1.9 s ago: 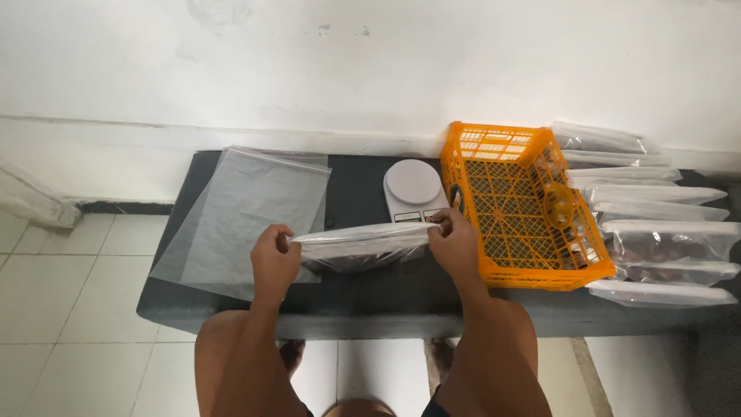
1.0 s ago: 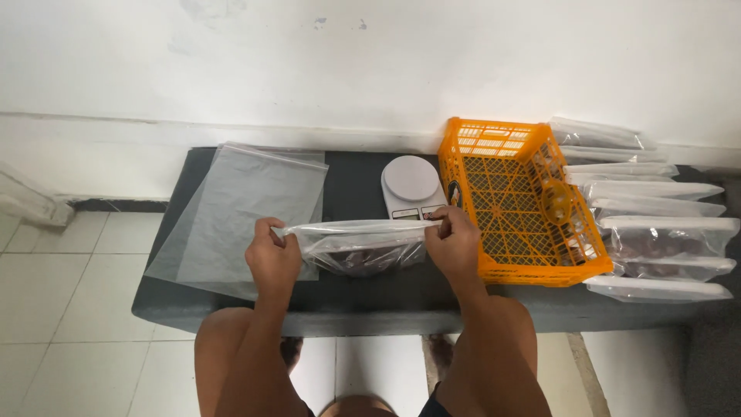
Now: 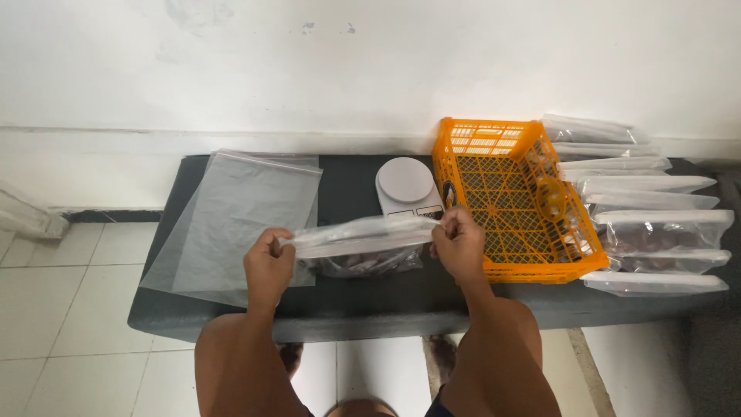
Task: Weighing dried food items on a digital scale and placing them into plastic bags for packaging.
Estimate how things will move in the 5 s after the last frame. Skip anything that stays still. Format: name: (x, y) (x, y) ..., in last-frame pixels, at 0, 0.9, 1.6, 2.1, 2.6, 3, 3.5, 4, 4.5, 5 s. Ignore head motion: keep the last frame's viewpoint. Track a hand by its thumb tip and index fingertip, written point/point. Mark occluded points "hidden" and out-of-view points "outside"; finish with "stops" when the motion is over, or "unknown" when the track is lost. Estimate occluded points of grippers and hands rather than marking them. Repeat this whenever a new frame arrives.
clear zip bag with dark dried food: (364, 248) (367, 252) (362, 253) (362, 246) (358, 253) (366, 249) (364, 248) (366, 249) (333, 166) (323, 216)
left hand: (285, 249)/(290, 240) (316, 262)/(313, 256) (295, 255)/(306, 241) (287, 255)/(289, 247) (288, 259)/(293, 252) (280, 251)/(278, 247) (283, 236)/(287, 239) (294, 234)/(289, 228) (232, 107)/(237, 104) (271, 266)/(264, 257)
right hand: (438, 229)/(440, 226) (431, 228)/(435, 218) (441, 227)/(433, 218) (446, 221)/(433, 222) (430, 235)/(418, 236) (465, 229)/(467, 218) (462, 227)/(455, 227) (458, 225)/(457, 212) (432, 106)/(429, 97) (387, 250)/(388, 237)

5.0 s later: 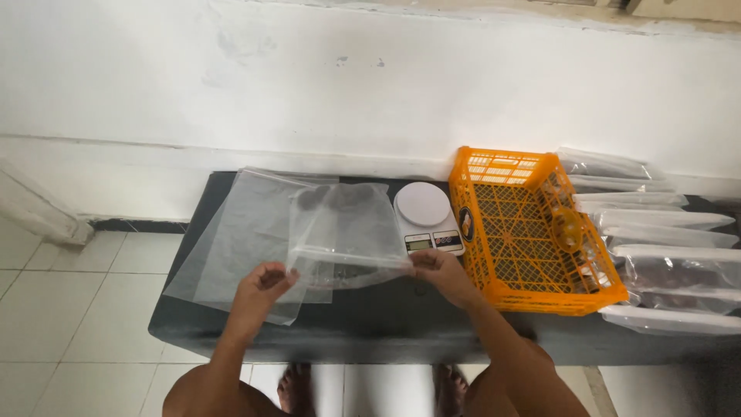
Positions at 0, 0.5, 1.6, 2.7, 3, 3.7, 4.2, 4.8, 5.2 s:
clear zip bag with dark dried food: (346, 235) (349, 247) (349, 252) (349, 253) (349, 257) (347, 262) (348, 260) (346, 261) (342, 251)
left hand: (295, 281)/(288, 272) (295, 304)/(293, 313) (286, 319)/(286, 315) (291, 318)/(289, 317) (294, 327)/(292, 318) (290, 338)/(280, 309) (351, 237)/(352, 220) (340, 245)/(332, 224) (351, 295)/(337, 263)
right hand: (407, 272)/(408, 258) (408, 290)/(420, 294) (420, 297)/(419, 289) (419, 312)/(419, 298) (417, 320)/(415, 293) (419, 322)/(421, 293) (356, 235)/(358, 210) (352, 242)/(356, 219) (349, 290)/(349, 260)

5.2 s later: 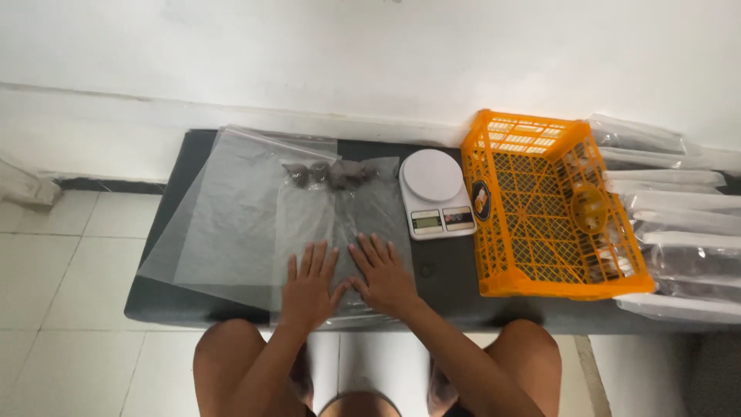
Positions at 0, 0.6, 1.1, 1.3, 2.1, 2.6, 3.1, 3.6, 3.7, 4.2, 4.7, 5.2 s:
left hand: (351, 284)/(336, 249) (328, 326)/(340, 317) (297, 306)/(293, 300) (299, 313)/(300, 307) (287, 306)/(293, 297) (284, 296)/(287, 290) (278, 297)/(284, 286) (274, 284)/(275, 284) (277, 281)/(273, 280) (275, 288)/(278, 277) (277, 290)/(279, 278) (284, 280)/(283, 272)
right hand: (349, 279)/(349, 246) (398, 322)/(397, 318) (404, 303)/(404, 302) (401, 311)/(402, 306) (406, 296)/(407, 291) (409, 288)/(411, 285) (413, 285)/(407, 281) (414, 281)/(411, 274) (411, 278)/(411, 274) (411, 286)/(408, 275) (416, 277)/(417, 278) (411, 275)/(417, 277)

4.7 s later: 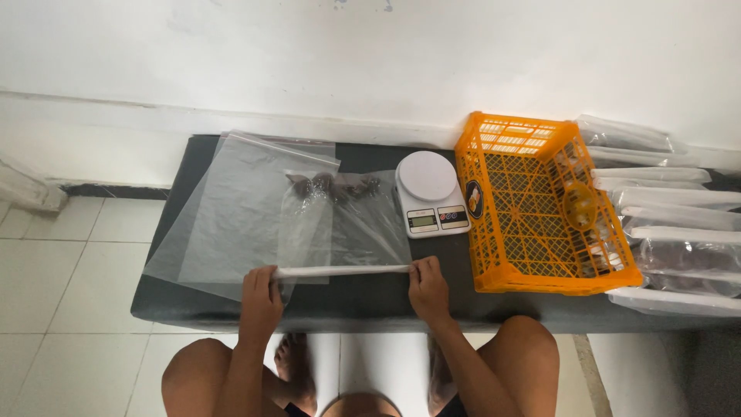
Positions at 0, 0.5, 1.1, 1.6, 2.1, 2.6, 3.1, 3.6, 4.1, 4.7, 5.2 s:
clear zip bag with dark dried food: (344, 224) (343, 226) (345, 221) (345, 219) (343, 218) (345, 227) (346, 233) (345, 233) (348, 239) (349, 241) (369, 263)
left hand: (275, 281)/(277, 270) (283, 270)/(281, 263) (301, 259)/(300, 253) (299, 262)/(301, 256) (294, 260)/(299, 253) (296, 255)/(295, 257) (297, 258)/(290, 260) (308, 269)/(312, 258) (310, 261)/(309, 256) (339, 261)/(341, 254) (364, 272)/(355, 256)
right hand: (411, 267)/(412, 268) (406, 265)/(411, 267) (406, 258)/(411, 255) (410, 255)/(412, 250) (408, 255)/(408, 248) (408, 251)/(413, 251) (411, 254)/(412, 255) (410, 258)/(407, 252) (407, 253)/(411, 250) (400, 256)/(397, 256) (413, 259)/(409, 257)

